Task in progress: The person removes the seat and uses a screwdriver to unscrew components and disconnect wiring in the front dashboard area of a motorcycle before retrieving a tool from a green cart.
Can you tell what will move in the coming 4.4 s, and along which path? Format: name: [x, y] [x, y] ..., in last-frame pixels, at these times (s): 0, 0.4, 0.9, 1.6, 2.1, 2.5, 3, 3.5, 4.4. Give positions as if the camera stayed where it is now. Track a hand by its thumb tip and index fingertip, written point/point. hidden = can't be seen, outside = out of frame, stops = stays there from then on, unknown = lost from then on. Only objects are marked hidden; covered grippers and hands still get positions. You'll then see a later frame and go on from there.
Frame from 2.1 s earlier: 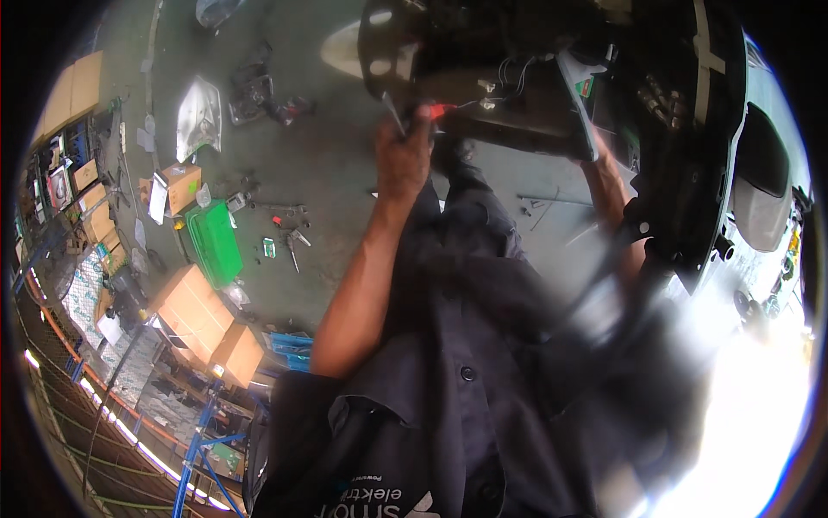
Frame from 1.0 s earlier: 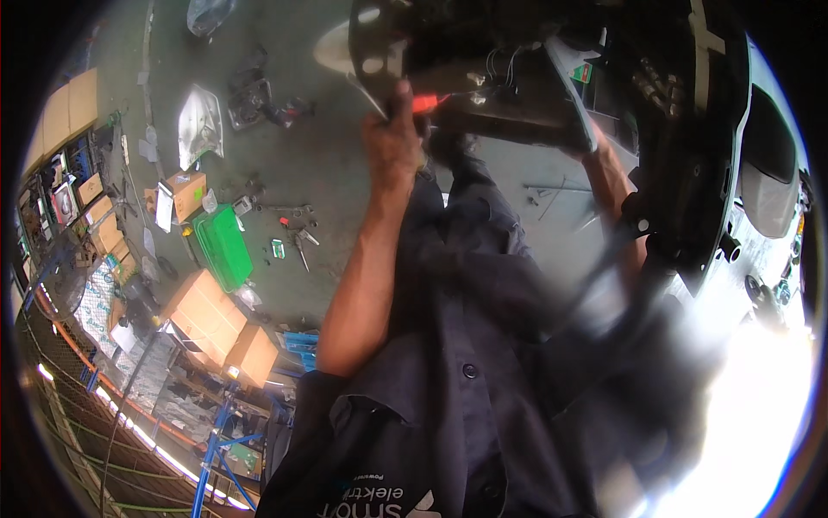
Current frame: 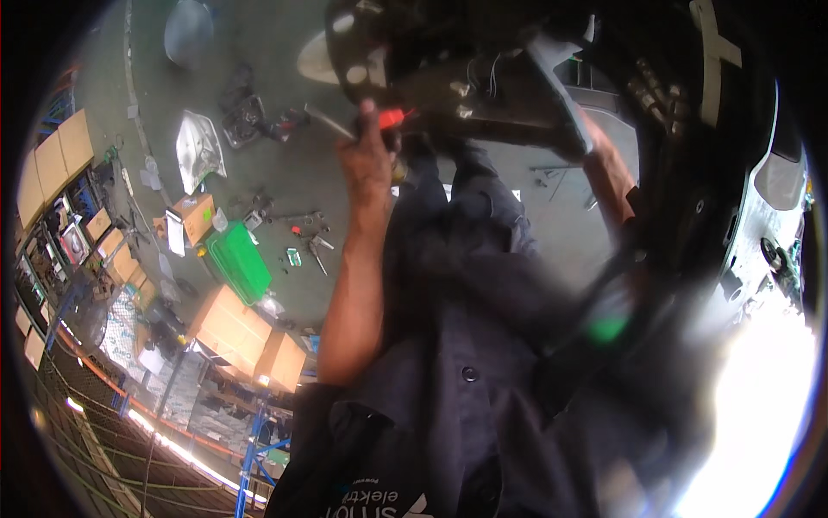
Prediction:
long screwdriver with yellow-black handle: [354, 139] [351, 134] [343, 127] [379, 108] [348, 70] [338, 63] [323, 115] [366, 75] [394, 82]
red wiring connector: [391, 118] [390, 114] [385, 103] [412, 112] [417, 103] [419, 102] [415, 109] [413, 108] [422, 105]
left hand: [370, 96]/[387, 120] [372, 93]/[386, 121] [365, 85]/[375, 108] [401, 99]/[404, 103] [361, 68]/[362, 53] [358, 55]/[355, 51] [358, 111]/[354, 128] [406, 72]/[397, 88] [425, 82]/[399, 97]
right hand: [541, 119]/[536, 103] [543, 139]/[544, 104] [548, 90]/[530, 84] [417, 118]/[416, 96] [420, 114]/[428, 97] [422, 114]/[432, 95] [419, 121]/[425, 102] [417, 126]/[428, 106] [429, 128]/[437, 110]

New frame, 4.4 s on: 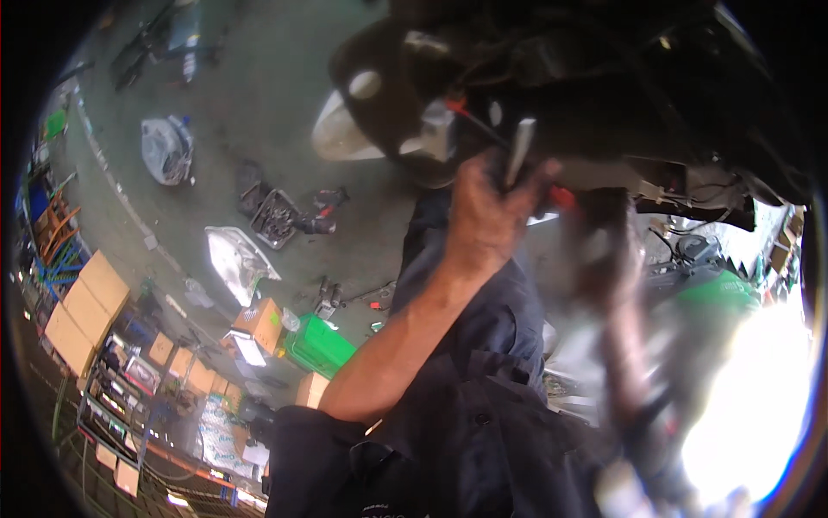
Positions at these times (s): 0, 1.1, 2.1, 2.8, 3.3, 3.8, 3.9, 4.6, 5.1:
long screwdriver with yellow-black handle: [512, 172] [557, 200] [444, 229] [474, 380] [502, 372] [368, 439] [354, 441] [314, 387] [313, 355]
red wiring connector: [560, 197] [580, 197] hidden hidden hidden hidden hidden hidden hidden
left hand: [561, 165]/[528, 193] [557, 179]/[547, 172] [443, 240]/[448, 224] [470, 381]/[483, 375] [504, 372]/[513, 363] [358, 441]/[358, 431] [342, 442]/[341, 432] [322, 408]/[329, 401] [327, 367]/[327, 364]
right hand: [569, 220]/[579, 197] [580, 206]/[589, 195] [634, 128]/[634, 91] [437, 207]/[435, 166] [345, 249]/[337, 224] [329, 378]/[317, 369] [340, 412]/[332, 403] [319, 394]/[322, 388] [319, 359]/[318, 355]

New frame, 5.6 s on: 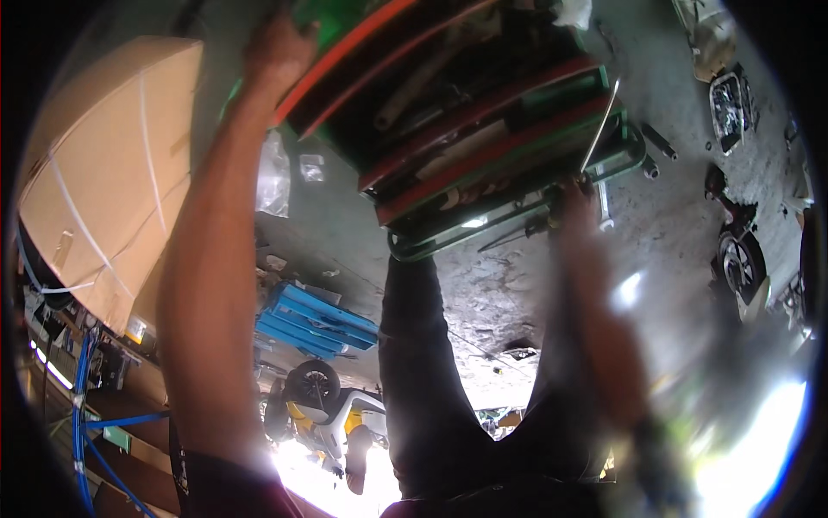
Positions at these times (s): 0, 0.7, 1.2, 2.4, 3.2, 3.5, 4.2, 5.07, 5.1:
green cantilever toolbox: [453, 110] [449, 87] stops
left hand: [307, 27]/[277, 7] [314, 102]/[315, 96] [429, 50]/[390, 39] [353, 103]/[335, 82] [311, 86]/[303, 85] [321, 85]/[320, 83] [404, 47]/[391, 31] [447, 48]/[423, 21] [445, 49]/[421, 22]
right hand: [559, 180]/[560, 177] [570, 175]/[572, 173] [574, 173]/[578, 171] [574, 177]/[584, 172] [570, 177]/[582, 175] [568, 179]/[582, 176] [562, 181]/[575, 175] [556, 187]/[573, 183] [555, 187]/[573, 183]

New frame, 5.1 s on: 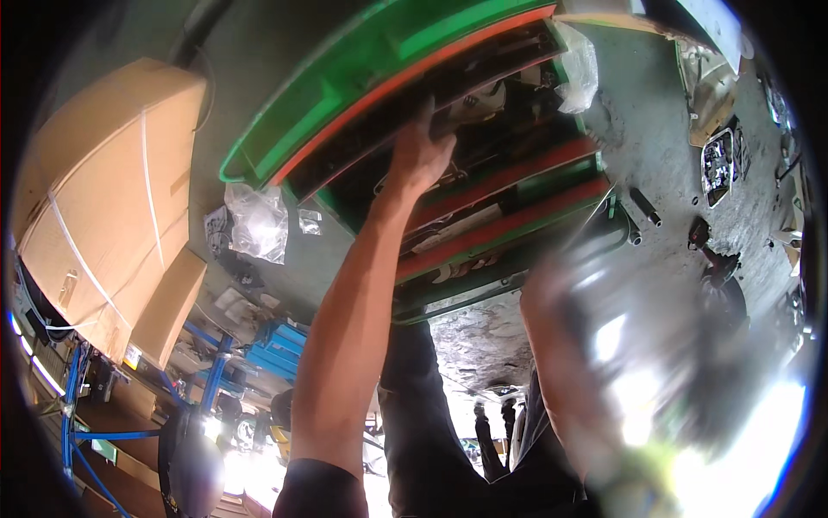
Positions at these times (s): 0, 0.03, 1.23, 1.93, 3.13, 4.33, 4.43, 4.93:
long screwdriver with yellow-black handle: [585, 225] [585, 226] [570, 232] [557, 268] [681, 445] [688, 375] [697, 367] [705, 364]
green cantilever toolbox: [446, 149] [446, 149] [437, 158] [463, 95] stops
left hand: [450, 128]/[428, 95] [449, 129]/[427, 97] [414, 271]/[406, 272] [431, 393]/[423, 394] [711, 398]/[714, 391] [698, 452]/[696, 455] [687, 461]/[683, 465] [663, 470]/[660, 473]
right hand: [541, 255]/[559, 249] [541, 255]/[559, 249] [537, 247]/[545, 237] [538, 301]/[544, 275] [670, 454]/[670, 442] [683, 380]/[682, 373] [693, 372]/[692, 366] [691, 365]/[692, 362]

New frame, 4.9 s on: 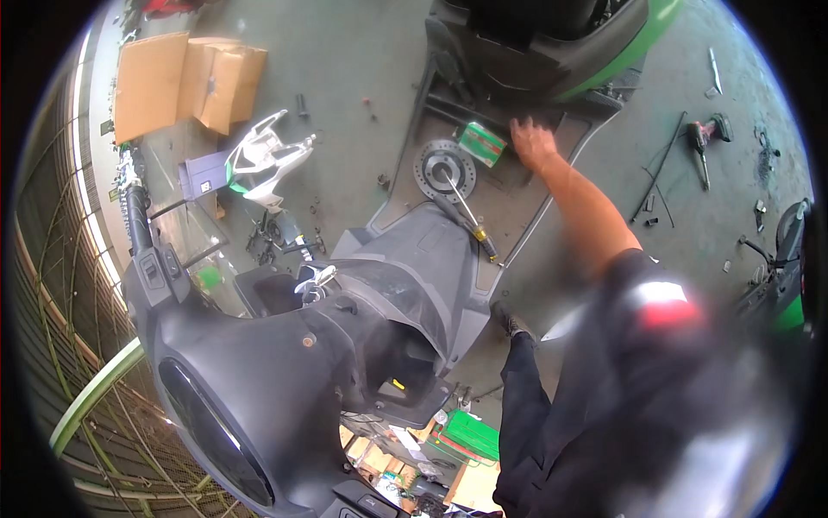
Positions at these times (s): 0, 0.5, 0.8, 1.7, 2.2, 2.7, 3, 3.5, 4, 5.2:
dark T-handle socket wrench: [468, 114] [468, 114] [468, 119] [461, 406] [434, 426] [436, 411] [441, 410] [454, 419] [456, 419] [388, 368]
small metal electrical module: hidden hidden hidden [366, 388] [366, 388] [366, 388] [366, 388] [377, 362] [387, 400] [389, 391]
red wiring connector: hidden hidden hidden [391, 410] [391, 410] [391, 410] [391, 410] [391, 410] [406, 415] [361, 387]
left hand: [489, 489]/[491, 492] [460, 474]/[462, 476] [459, 477]/[460, 478] [377, 430]/[379, 420] [387, 422]/[392, 416] [409, 415]/[414, 408] [412, 414]/[417, 404] [395, 353]/[379, 334] [374, 377]/[382, 369] [375, 378]/[378, 358]
right hand: [522, 137]/[520, 127] [525, 149]/[523, 137] [514, 145]/[518, 134] [490, 446]/[486, 427] [441, 455]/[433, 436] [431, 427]/[419, 404] [435, 430]/[424, 403] [448, 435]/[438, 411] [448, 437]/[439, 413] [370, 421]/[346, 404]

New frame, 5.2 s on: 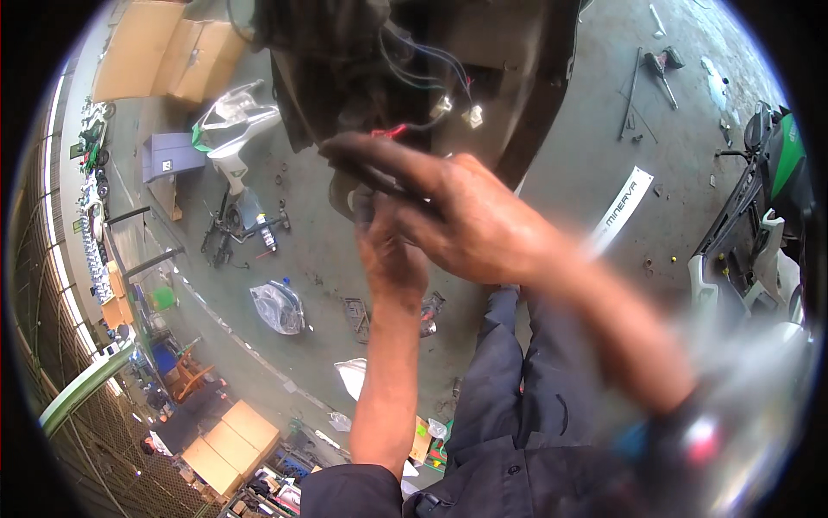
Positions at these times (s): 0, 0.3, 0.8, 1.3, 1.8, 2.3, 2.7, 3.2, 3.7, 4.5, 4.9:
dark T-handle socket wrench: [411, 197] [437, 240] [492, 202] [473, 175] [467, 169] [492, 220] [499, 231] [508, 220] [521, 167] [542, 131] [540, 127]
small metal electrical module: [439, 158] [441, 150] [416, 125] [417, 137] [409, 142] [415, 130] [418, 128] [410, 118] [403, 122] stops
red wiring connector: [387, 132] [439, 184] [397, 154] [384, 151] [370, 132] [419, 165] [417, 161] [392, 148] [376, 130] [372, 142] [385, 146]
left hand: [395, 192]/[396, 169] [399, 161]/[416, 158] [370, 142]/[401, 122] [373, 150]/[401, 131] [382, 141]/[404, 124] [427, 153]/[412, 123] [432, 144]/[426, 126] [398, 135]/[409, 118] [386, 103]/[403, 100] [372, 106]/[397, 103] [388, 106]/[407, 105]
right hand: [408, 208]/[356, 145] [429, 263]/[368, 191] [499, 224]/[457, 155] [463, 186]/[439, 132] [459, 179]/[437, 119] [457, 184]/[477, 150] [468, 201]/[475, 146] [554, 286]/[552, 255] [578, 215]/[567, 190] [602, 165]/[581, 139] [599, 162]/[583, 140]

